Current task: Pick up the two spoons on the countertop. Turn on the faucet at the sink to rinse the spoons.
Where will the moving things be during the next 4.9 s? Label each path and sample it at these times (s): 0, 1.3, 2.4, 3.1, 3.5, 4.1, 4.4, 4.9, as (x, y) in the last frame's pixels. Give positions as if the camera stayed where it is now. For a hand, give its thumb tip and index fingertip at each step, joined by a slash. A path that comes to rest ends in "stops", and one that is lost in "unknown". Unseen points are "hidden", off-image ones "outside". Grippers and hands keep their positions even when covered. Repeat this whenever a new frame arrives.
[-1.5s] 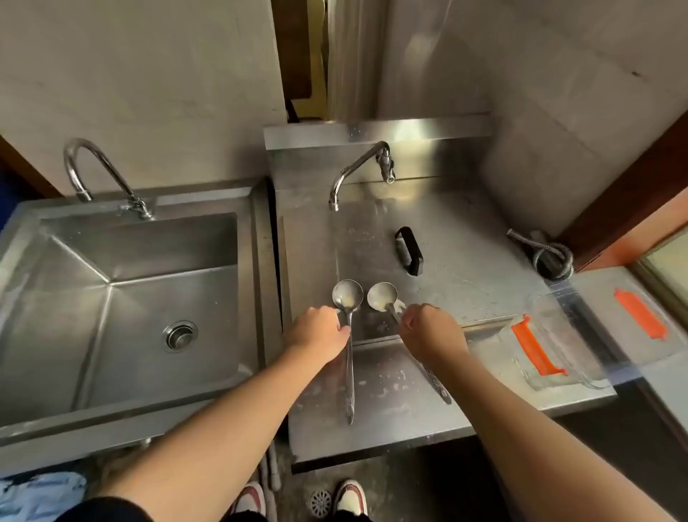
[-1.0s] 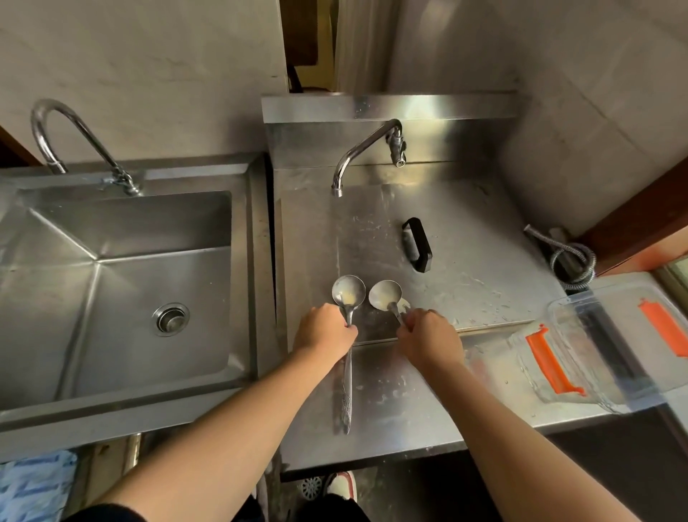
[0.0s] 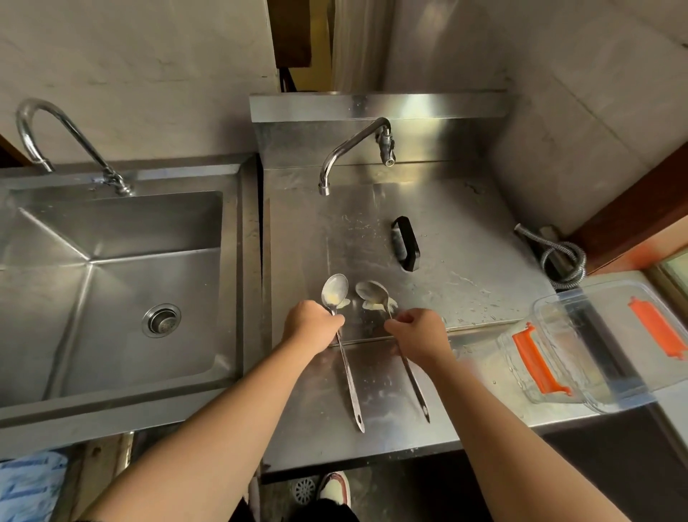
steel ladle spoon: (340, 336) outside (69, 236) (90, 230) (88, 222) (90, 219) (92, 219) (98, 221)
steel ladle spoon: (396, 334) outside (93, 239) (114, 226) (112, 221) (113, 217) (115, 217) (119, 219)
chrome faucet handle: (102, 181) (102, 181) (102, 181) (99, 183) (95, 180) (95, 178) (93, 177) (65, 174)
left hand: (334, 323)/(334, 337) outside (44, 244)/(56, 247) (98, 196)/(100, 176) (91, 190)/(96, 186) (89, 183)/(97, 186) (88, 182)/(93, 188) (61, 197)/(78, 187)
right hand: (391, 329)/(392, 337) outside (70, 232)/(85, 231) (92, 225)/(113, 226) (91, 219)/(108, 217) (92, 214)/(110, 212) (92, 213)/(113, 211) (99, 219)/(115, 216)

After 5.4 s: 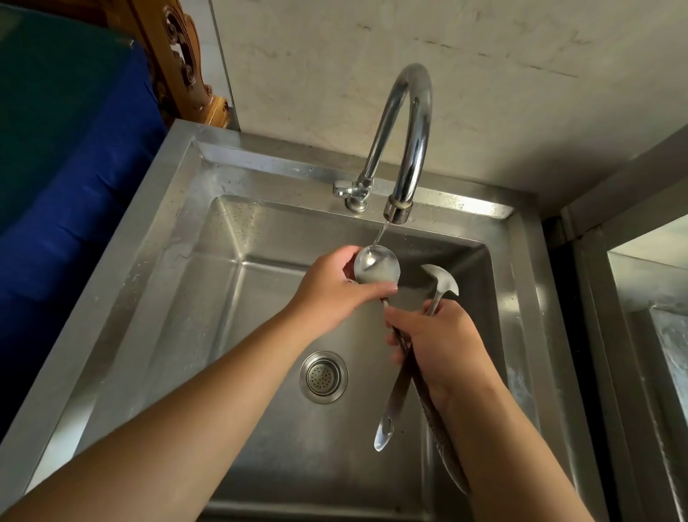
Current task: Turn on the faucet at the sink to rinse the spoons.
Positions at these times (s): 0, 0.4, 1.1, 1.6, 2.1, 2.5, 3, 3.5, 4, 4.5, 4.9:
steel ladle spoon: (392, 321) (391, 324) (388, 324) (390, 324) (386, 330) (384, 332) (385, 334) (379, 327) (383, 319) (378, 325) (381, 326)
steel ladle spoon: (425, 323) (426, 325) (423, 329) (425, 329) (421, 335) (417, 335) (419, 334) (411, 333) (410, 325) (408, 327) (411, 332)
left hand: (396, 289)/(379, 265) (388, 254)/(354, 274) (380, 291)/(374, 249) (369, 248)/(371, 247) (373, 295)/(373, 255) (387, 270)/(366, 268) (364, 295)/(382, 263) (381, 289)/(369, 260) (346, 249)/(364, 232) (378, 278)/(370, 247) (363, 239)/(365, 248)
right hand: (389, 309)/(398, 315) (385, 307)/(404, 311) (377, 312)/(389, 319) (382, 313)/(404, 316) (376, 318)/(385, 322) (375, 320)/(409, 318) (377, 320)/(407, 318) (370, 315)/(395, 306) (370, 300)/(391, 291) (365, 310)/(391, 303) (367, 308)/(372, 312)

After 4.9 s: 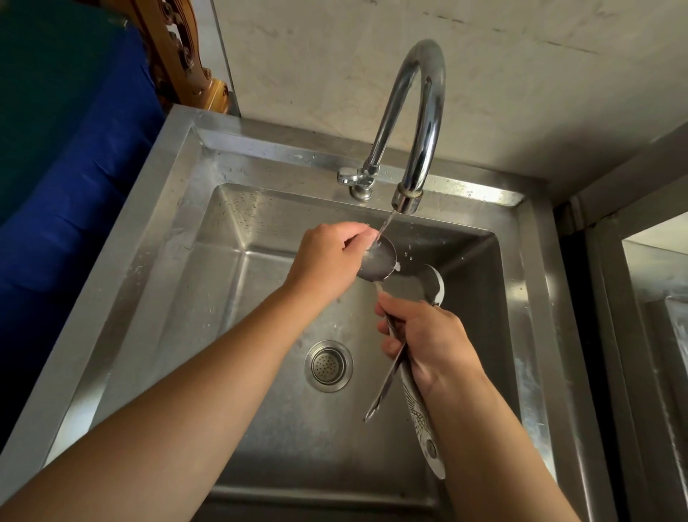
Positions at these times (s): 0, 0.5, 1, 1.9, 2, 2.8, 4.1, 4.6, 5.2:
steel ladle spoon: (388, 319) (387, 320) (386, 318) (390, 304) (391, 303) (382, 307) (372, 306) (387, 305) (369, 289)
steel ladle spoon: (418, 325) (416, 326) (414, 325) (425, 312) (425, 309) (420, 317) (409, 311) (422, 309) (395, 277)
left hand: (370, 229)/(371, 238) (380, 278)/(370, 248) (358, 234)/(367, 237) (350, 237)/(381, 234) (354, 242)/(388, 237) (412, 259)/(386, 240) (385, 221)/(388, 235) (374, 235)/(386, 228) (357, 277)/(360, 255)
right hand: (374, 301)/(378, 304) (371, 304)/(378, 310) (371, 299)/(371, 307) (379, 286)/(417, 300) (378, 282)/(412, 294) (373, 310)/(411, 316) (365, 305)/(402, 312) (376, 306)/(412, 311) (390, 261)/(379, 285)

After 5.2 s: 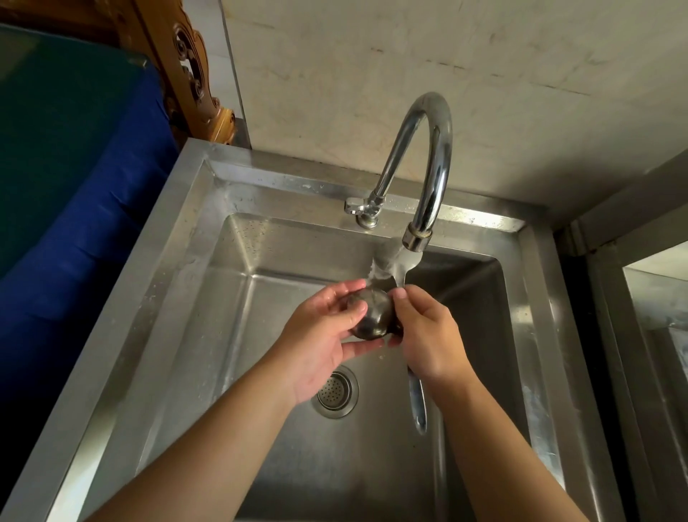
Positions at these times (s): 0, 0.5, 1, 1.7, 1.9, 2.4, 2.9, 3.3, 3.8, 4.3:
steel ladle spoon: (378, 320) (375, 333) (369, 334) (376, 350) (374, 357) (388, 358) (384, 359) (378, 373) (390, 343) (392, 338)
steel ladle spoon: (403, 307) (381, 293) (386, 291) (389, 305) (387, 313) (393, 312) (396, 313) (387, 321) (393, 303) (385, 298)
left hand: (366, 308)/(369, 286) (369, 299)/(373, 303) (387, 300)/(378, 265) (415, 286)/(392, 258) (407, 273)/(398, 264) (372, 241)/(393, 261) (421, 297)/(402, 257) (417, 259)/(408, 265) (402, 269)/(394, 258) (379, 292)/(388, 257)
right hand: (398, 292)/(388, 314) (388, 302)/(385, 324) (385, 294)/(376, 314) (388, 307)/(381, 335) (385, 315)/(387, 343) (390, 315)/(387, 341) (395, 312)/(377, 333) (384, 325)/(385, 354) (390, 307)/(382, 327) (389, 305)/(369, 323)

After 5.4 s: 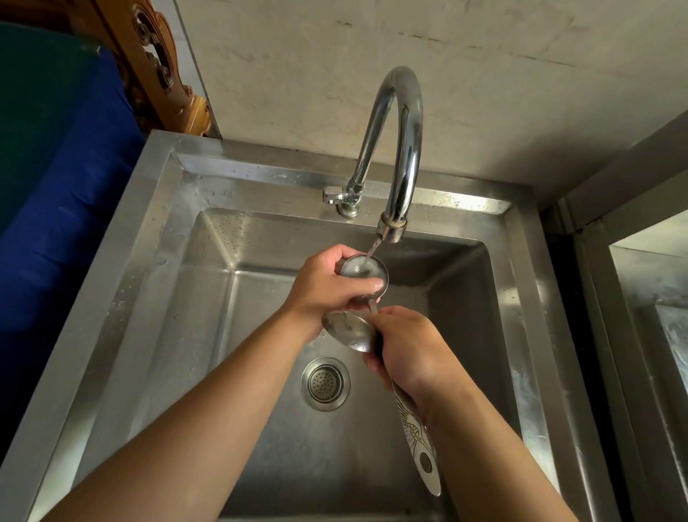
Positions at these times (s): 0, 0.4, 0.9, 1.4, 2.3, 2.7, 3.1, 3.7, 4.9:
steel ladle spoon: (368, 340) (371, 335) (381, 326) (375, 332) (366, 339) (372, 336) (369, 340) (361, 345) (363, 382)
steel ladle spoon: (373, 305) (372, 300) (371, 290) (375, 296) (366, 300) (368, 297) (366, 299) (368, 302) (383, 325)
left hand: (381, 288)/(369, 269) (366, 258)/(373, 265) (373, 294)/(372, 254) (367, 252)/(369, 258) (374, 262)/(374, 254) (351, 270)/(370, 246) (375, 300)/(370, 259) (340, 254)/(365, 248) (316, 252)/(329, 203)
right hand: (370, 329)/(365, 344) (376, 331)/(366, 338) (382, 329)/(378, 344) (375, 328)/(373, 342) (363, 320)/(356, 332) (370, 315)/(359, 324) (370, 332)/(358, 336) (364, 313)/(354, 327) (380, 331)/(377, 344)

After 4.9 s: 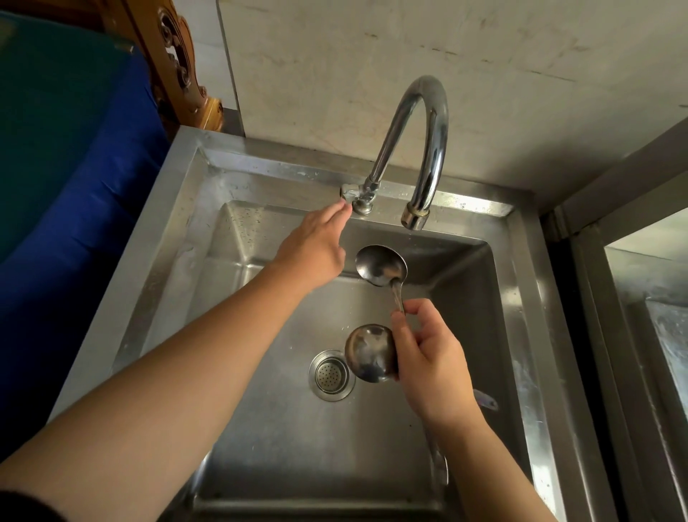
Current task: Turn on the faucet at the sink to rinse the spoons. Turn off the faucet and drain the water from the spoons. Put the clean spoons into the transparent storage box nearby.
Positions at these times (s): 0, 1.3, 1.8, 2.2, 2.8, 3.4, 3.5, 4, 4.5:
steel ladle spoon: (382, 358) (27, 249) hidden hidden hidden hidden hidden hidden outside
steel ladle spoon: (401, 308) (535, 306) hidden hidden hidden hidden hidden hidden hidden
left hand: (334, 243)/(348, 199) (27, 305)/(51, 202) unknown
right hand: (398, 313)/(395, 325) (546, 315)/(500, 275) unknown

